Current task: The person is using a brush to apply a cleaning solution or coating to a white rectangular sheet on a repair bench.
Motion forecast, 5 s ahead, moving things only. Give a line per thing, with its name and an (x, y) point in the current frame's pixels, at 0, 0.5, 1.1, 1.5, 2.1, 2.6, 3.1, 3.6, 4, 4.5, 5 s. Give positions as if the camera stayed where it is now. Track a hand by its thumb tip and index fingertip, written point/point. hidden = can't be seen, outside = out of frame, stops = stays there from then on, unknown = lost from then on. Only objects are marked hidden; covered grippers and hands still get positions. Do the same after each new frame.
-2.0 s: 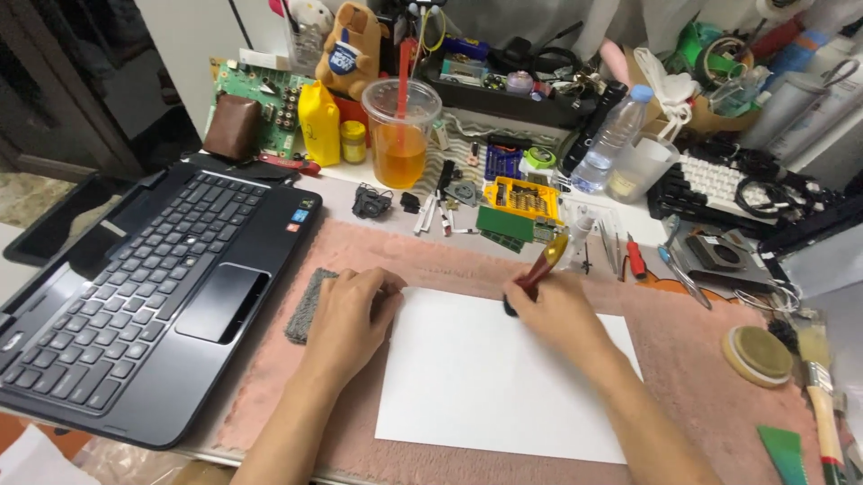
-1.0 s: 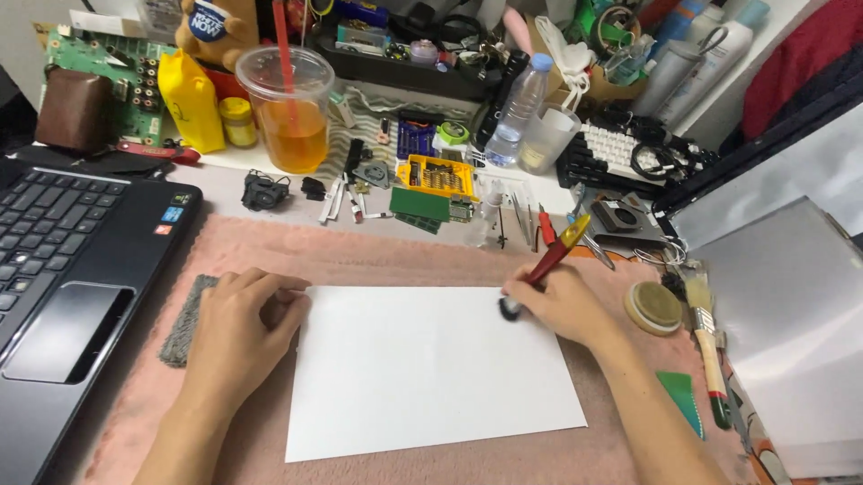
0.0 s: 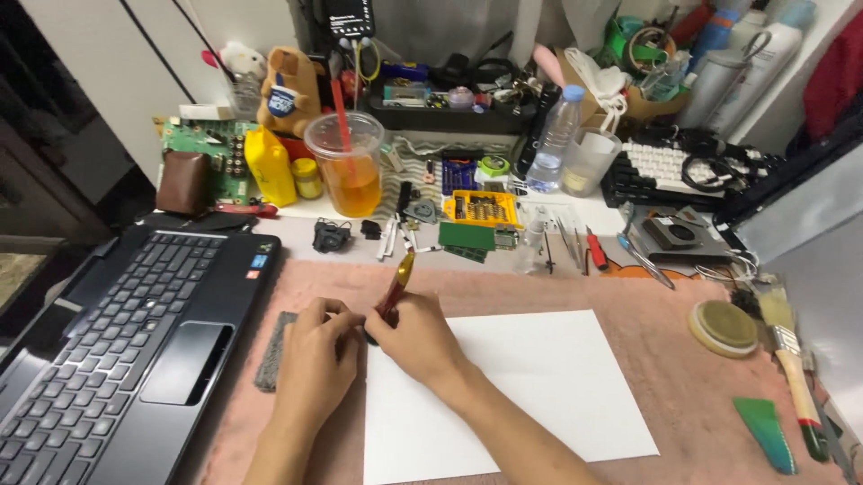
red and gold handled brush with black bristles: (392, 295) (466, 288) (641, 284) (466, 301) (493, 304) (649, 299) (401, 336) (622, 321) (627, 305) (433, 337) (686, 339)
left hand: (348, 333)/(363, 323) (374, 331)/(374, 323) (374, 338)/(375, 328) (373, 334)/(375, 331) (381, 340)/(376, 332) (383, 338)/(378, 332) (374, 333)/(375, 322) (379, 332)/(377, 323) (387, 339)/(381, 325) stops
right hand: (376, 313)/(398, 338) (441, 314)/(447, 336) (605, 299)/(621, 322) (431, 317)/(426, 324) (466, 324)/(463, 340) (608, 312)/(615, 335) (381, 350)/(382, 365) (571, 333)/(568, 330) (576, 321)/(575, 315) (401, 354)/(402, 355) (629, 356)/(626, 348)

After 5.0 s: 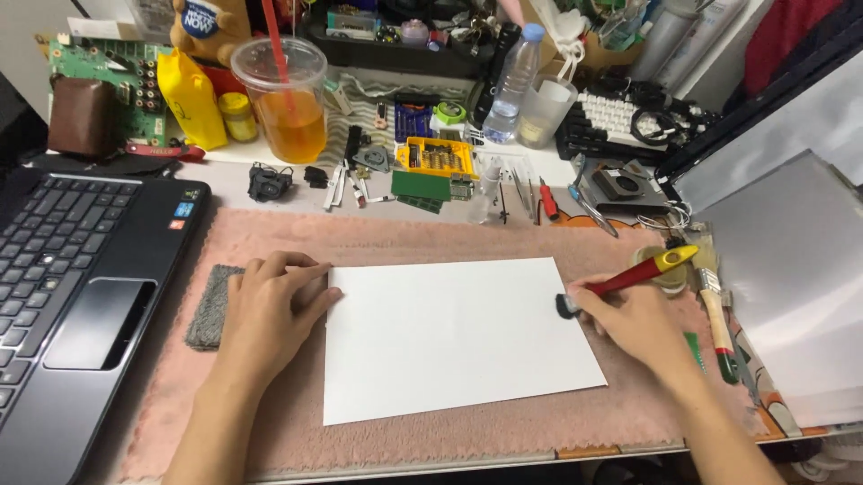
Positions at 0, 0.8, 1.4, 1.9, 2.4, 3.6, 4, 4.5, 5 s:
red and gold handled brush with black bristles: (626, 279) (395, 301) (587, 292) (566, 292) (396, 317) (380, 331) (557, 323) (632, 310) (383, 345)
left hand: (334, 295)/(326, 271) (343, 298)/(326, 267) (343, 301)/(327, 265) (343, 303)/(328, 269) (341, 297)/(326, 264) (337, 300)/(325, 266) (336, 302)/(323, 265) (340, 292)/(328, 265) (348, 313)/(324, 262)
right hand: (574, 298)/(571, 291) (348, 326)/(352, 320) (537, 305)/(539, 305) (508, 296)/(505, 289) (349, 352)/(345, 336) (334, 360)/(333, 342) (497, 342)/(493, 327) (557, 326)/(555, 313) (335, 368)/(336, 356)

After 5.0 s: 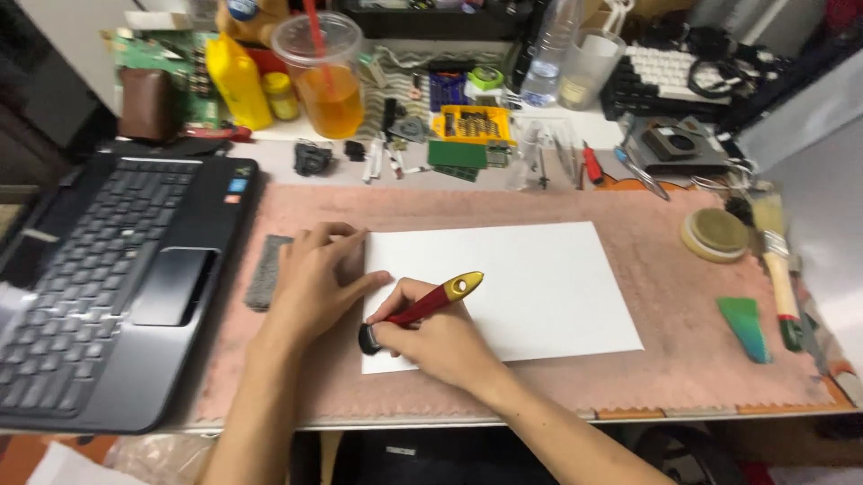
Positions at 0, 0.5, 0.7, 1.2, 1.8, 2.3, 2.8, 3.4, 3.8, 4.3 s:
red and gold handled brush with black bristles: (422, 309) (704, 293) (660, 279) (449, 321) (659, 287) (437, 324) (716, 313) (636, 237) (628, 266) (711, 392)
left hand: (388, 279)/(365, 232) (388, 280)/(364, 234) (389, 279)/(365, 234) (384, 277)/(362, 228) (388, 277)/(366, 233) (384, 278)/(365, 229) (379, 282)/(358, 229) (453, 286)/(451, 251) (583, 362)/(558, 243) (582, 367)/(553, 243)
right hand: (378, 329)/(378, 319) (627, 304)/(623, 302) (581, 297)/(579, 289) (392, 348)/(398, 333) (576, 300)/(585, 304) (396, 347)/(402, 347) (632, 327)/(637, 330) (607, 226)/(596, 216) (598, 252)/(591, 237) (657, 362)/(642, 340)

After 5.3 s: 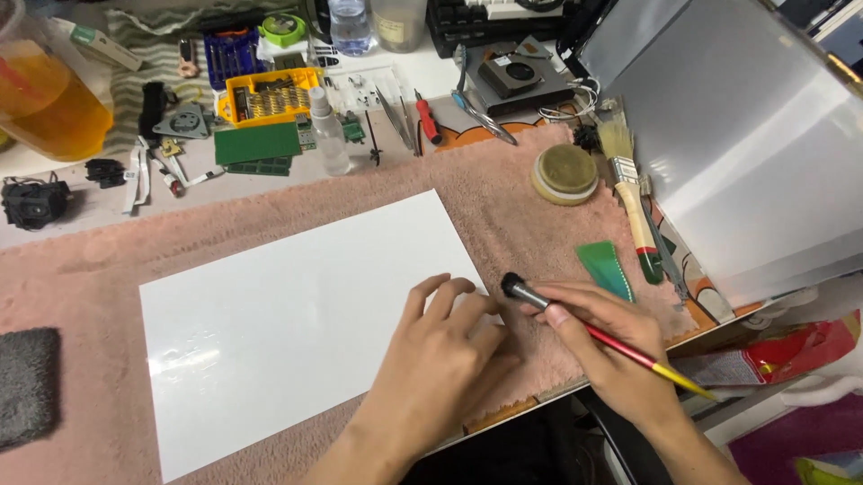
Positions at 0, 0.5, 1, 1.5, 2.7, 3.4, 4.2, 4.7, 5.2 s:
red and gold handled brush with black bristles: (603, 337) (633, 335) (579, 350) (592, 329) (599, 332) (676, 301) (686, 295) (668, 303) (720, 250)
left hand: (516, 349)/(490, 336) (538, 319)/(513, 285) (517, 331)/(484, 276) (517, 331)/(481, 278) (517, 333)/(480, 274) (518, 334)/(483, 277) (517, 326)/(491, 320) unknown
right hand: (552, 310)/(529, 291) (601, 308)/(571, 292) (531, 322)/(521, 299) (543, 310)/(538, 285) (545, 310)/(535, 292) (637, 264)/(610, 263) (669, 274)/(646, 267) (605, 280)/(630, 272) (692, 204)/(669, 176)

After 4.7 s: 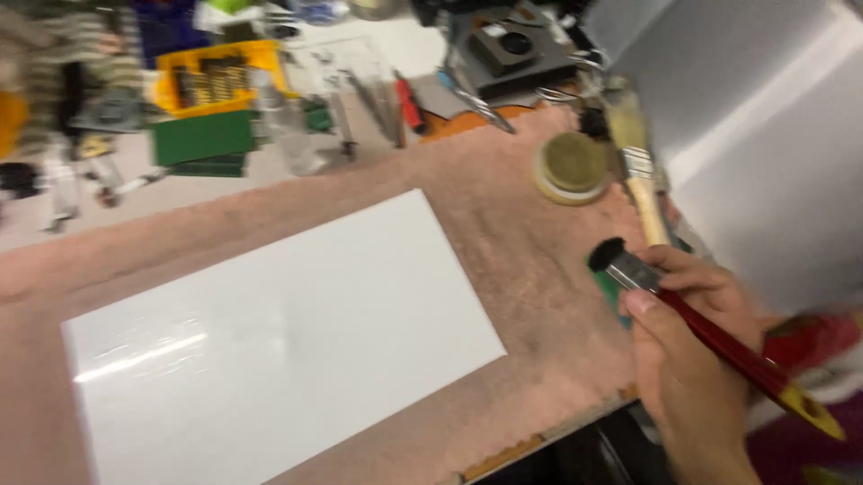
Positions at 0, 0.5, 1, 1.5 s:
red and gold handled brush with black bristles: (708, 333) (776, 275) (582, 239) (571, 267)
right hand: (630, 300)/(661, 294) (747, 221)/(711, 180) (588, 230)/(568, 206) (530, 223)/(503, 218)

